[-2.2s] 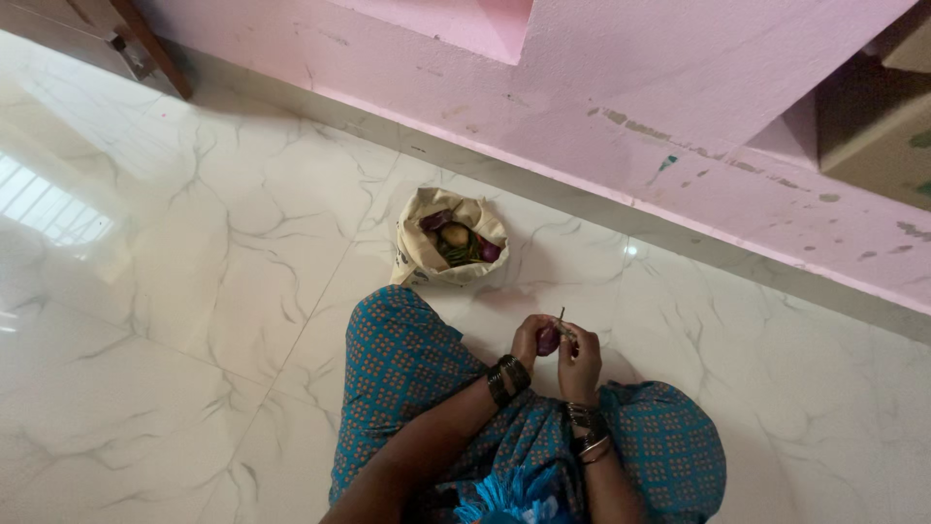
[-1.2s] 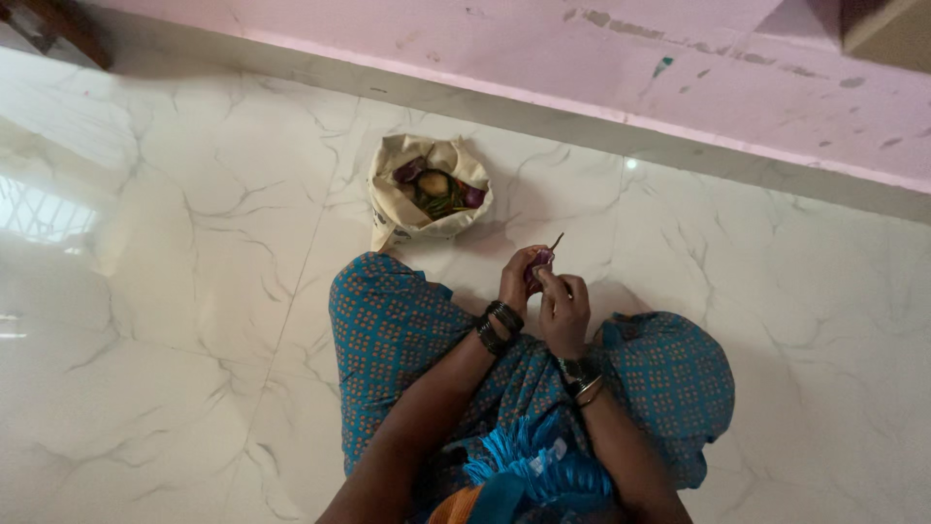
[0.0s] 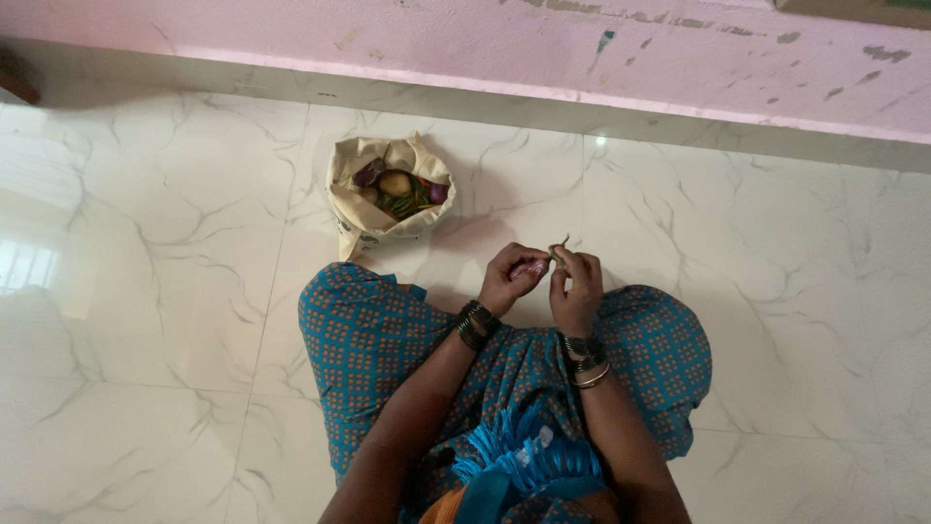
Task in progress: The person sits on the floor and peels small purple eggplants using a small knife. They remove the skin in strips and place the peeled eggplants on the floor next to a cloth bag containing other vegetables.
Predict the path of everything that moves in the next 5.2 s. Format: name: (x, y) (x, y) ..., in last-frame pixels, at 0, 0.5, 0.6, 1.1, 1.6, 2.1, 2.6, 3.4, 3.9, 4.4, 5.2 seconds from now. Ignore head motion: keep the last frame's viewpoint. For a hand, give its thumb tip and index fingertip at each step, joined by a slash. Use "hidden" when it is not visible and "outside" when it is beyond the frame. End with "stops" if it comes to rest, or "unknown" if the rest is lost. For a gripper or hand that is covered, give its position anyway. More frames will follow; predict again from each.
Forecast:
small purple eggplant with long stem: (529, 269) (517, 268) (512, 261) (517, 268) (505, 256) (504, 259) (511, 267) (510, 267) (506, 264) (505, 256) (501, 252)
small beige cloth wad: (559, 256) (528, 265) (517, 271) (541, 260) (514, 274) (506, 281) (538, 264) (526, 264) (522, 263) (500, 275) (498, 275)
left hand: (537, 272)/(544, 256) (511, 249)/(520, 231) (502, 246)/(514, 233) (507, 247)/(522, 242) (493, 243)/(509, 236) (492, 247)/(504, 236) (498, 246)/(523, 245) (499, 246)/(518, 240) (494, 245)/(510, 245) (490, 240)/(506, 239) (485, 244)/(496, 233)
right hand: (562, 265)/(558, 246) (533, 276)/(528, 257) (523, 281)/(516, 264) (541, 262)/(539, 246) (521, 280)/(514, 263) (513, 290)/(506, 268) (537, 266)/(535, 250) (529, 271)/(527, 252) (529, 271)/(525, 254) (510, 289)/(505, 270) (511, 290)/(499, 271)

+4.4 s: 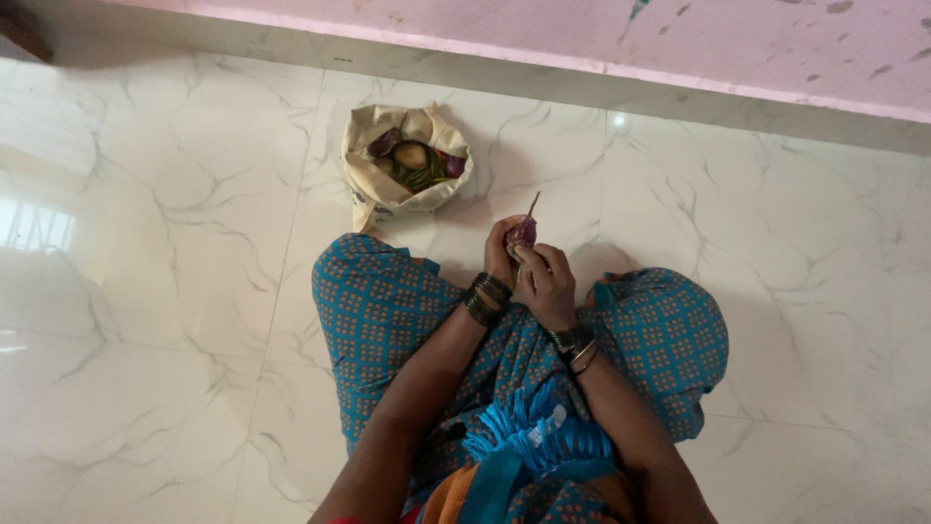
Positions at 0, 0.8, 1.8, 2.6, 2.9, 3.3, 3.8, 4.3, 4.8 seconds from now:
small purple eggplant with long stem: (521, 234) (517, 230) (528, 245) (533, 250) (516, 229) (522, 239) (534, 251) (529, 250) (524, 249)
small beige cloth wad: (516, 253) (514, 253) (546, 248) (556, 240) (514, 256) (535, 248) (552, 243) (553, 242) (539, 250)
left hand: (507, 218)/(523, 217) (500, 222)/(512, 210) (518, 225)/(533, 222) (523, 227)/(541, 223) (500, 215)/(514, 216) (512, 222)/(524, 218) (528, 229)/(543, 226) (521, 227)/(538, 229) (520, 227)/(536, 226)
right hand: (526, 267)/(521, 248) (527, 268)/(515, 248) (543, 247)/(543, 233) (553, 240)/(554, 226) (526, 264)/(517, 246) (542, 256)/(537, 236) (553, 249)/(550, 229) (551, 243)/(551, 228) (543, 254)/(540, 237)

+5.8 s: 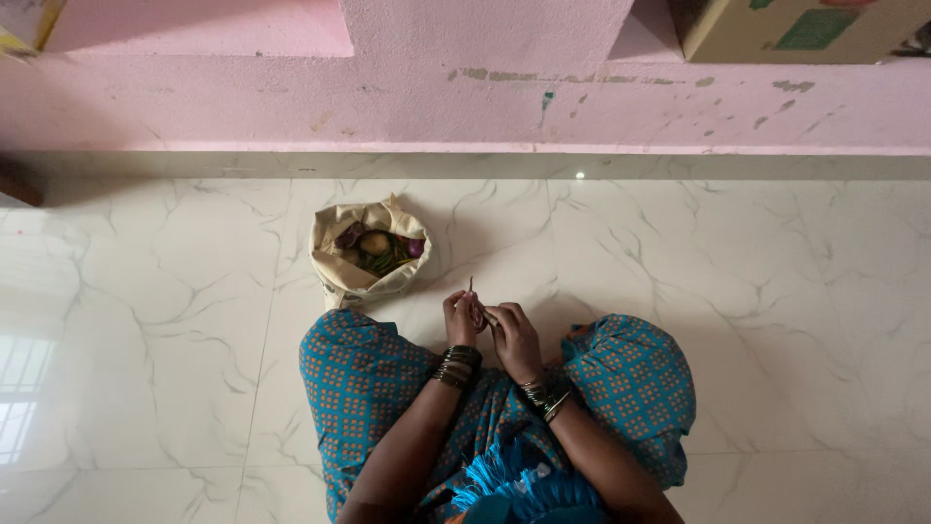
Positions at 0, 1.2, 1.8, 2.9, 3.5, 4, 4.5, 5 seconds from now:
small purple eggplant with long stem: (476, 313) (469, 307) (473, 303) (492, 313) (499, 313) (492, 310) (476, 309) (482, 310)
small beige cloth wad: (489, 317) (483, 318) (496, 313) (512, 311) (524, 307) (509, 310) (493, 317) (497, 315)
left hand: (467, 291)/(466, 288) (463, 293)/(458, 287) (473, 296)/(462, 283) (485, 296)/(481, 293) (491, 296)/(497, 293) (481, 295)/(486, 292) (463, 290)/(472, 292) (471, 289)/(480, 295)
right hand: (497, 323)/(490, 307) (490, 325)/(483, 309) (497, 313)/(495, 303) (503, 307)/(509, 304) (516, 302)/(511, 308) (502, 310)/(505, 305) (489, 320)/(493, 309) (495, 317)/(497, 306)

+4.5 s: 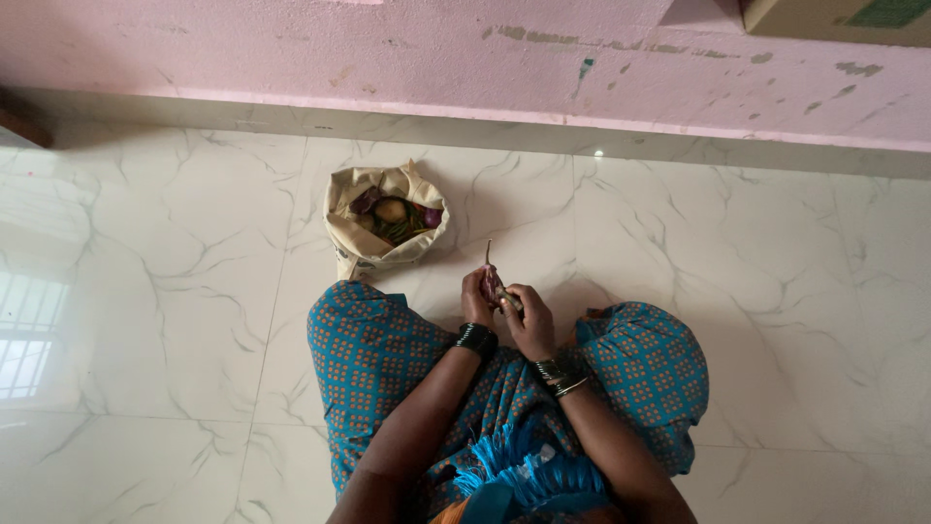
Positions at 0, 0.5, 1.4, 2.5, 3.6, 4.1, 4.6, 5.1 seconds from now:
small purple eggplant with long stem: (490, 288) (496, 289) (501, 287) (489, 279) (504, 291) (515, 298) (512, 293) (496, 279)
small beige cloth wad: (509, 298) (514, 296) (520, 293) (503, 303) (526, 296) (542, 288) (528, 294) (499, 302)
left hand: (479, 268)/(488, 270) (487, 268)/(495, 274) (492, 270)/(501, 275) (473, 266)/(481, 263) (494, 273)/(505, 272) (503, 275)/(514, 276) (502, 275)/(513, 273) (483, 266)/(497, 266)
right hand: (505, 301)/(510, 290) (512, 298)/(515, 288) (514, 296)/(518, 285) (501, 306)/(504, 294) (519, 294)/(521, 285) (531, 285)/(534, 280) (523, 292)/(527, 282) (505, 309)/(501, 295)

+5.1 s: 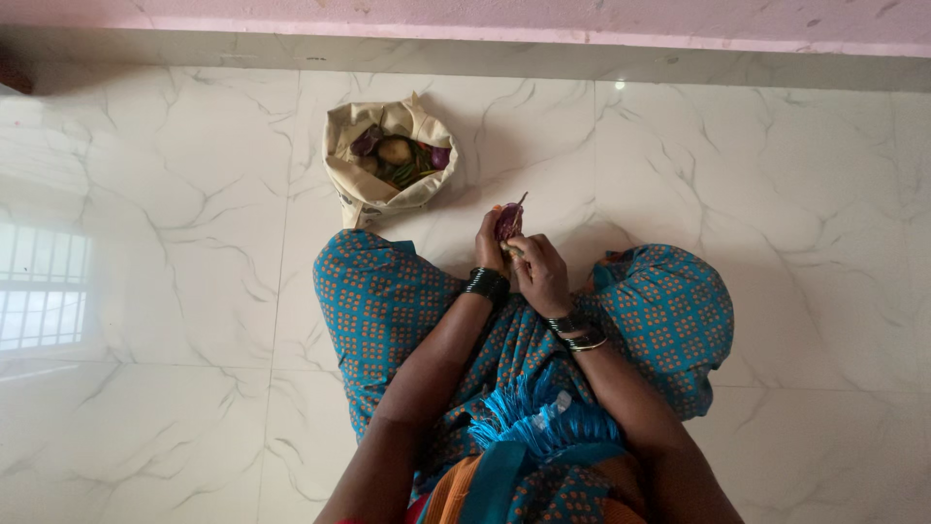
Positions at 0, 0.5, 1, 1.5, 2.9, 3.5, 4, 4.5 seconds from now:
small purple eggplant with long stem: (508, 223) (526, 235) (530, 241) (513, 224) (520, 233) (516, 229) (516, 230) (526, 245)
small beige cloth wad: (511, 247) (542, 235) (547, 229) (524, 247) (538, 245) (521, 255) (522, 245) (546, 229)
left hand: (494, 209)/(509, 208) (514, 215)/(529, 216) (521, 219)/(534, 212) (498, 211)/(513, 210) (513, 215)/(522, 207) (506, 213)/(516, 212) (506, 217)/(519, 215) (517, 221)/(533, 218)
right hand: (518, 254)/(512, 240) (541, 235)/(542, 223) (550, 233)/(548, 218) (529, 255)/(518, 241) (533, 246)/(537, 233) (523, 258)/(520, 242) (526, 253)/(524, 232) (552, 235)/(551, 221)

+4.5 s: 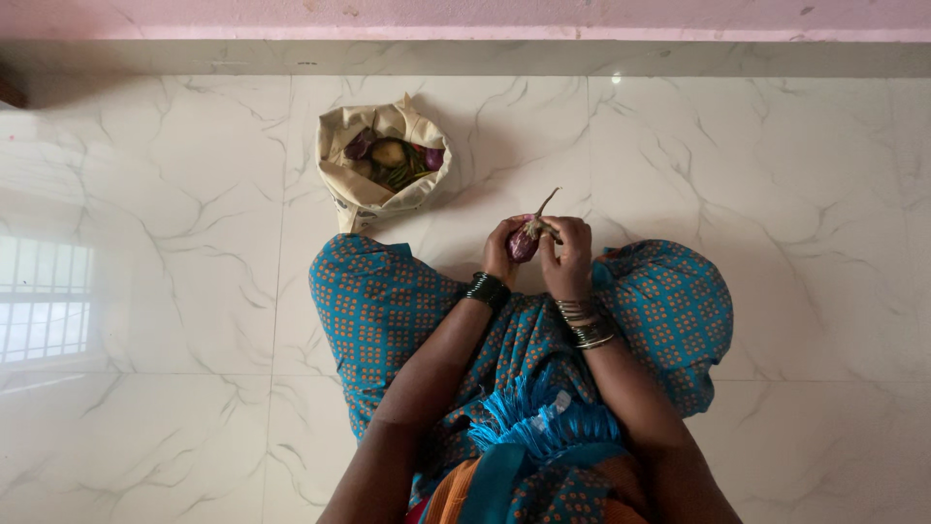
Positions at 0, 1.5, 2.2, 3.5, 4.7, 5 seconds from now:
small beige cloth wad: (540, 227) (532, 224) (519, 237) (514, 238) (532, 222) (523, 234)
right hand: (546, 233)/(545, 219) (542, 231)/(539, 211) (531, 242)/(523, 223) (530, 246)/(517, 222) (540, 233)/(540, 204) (534, 244)/(529, 220)

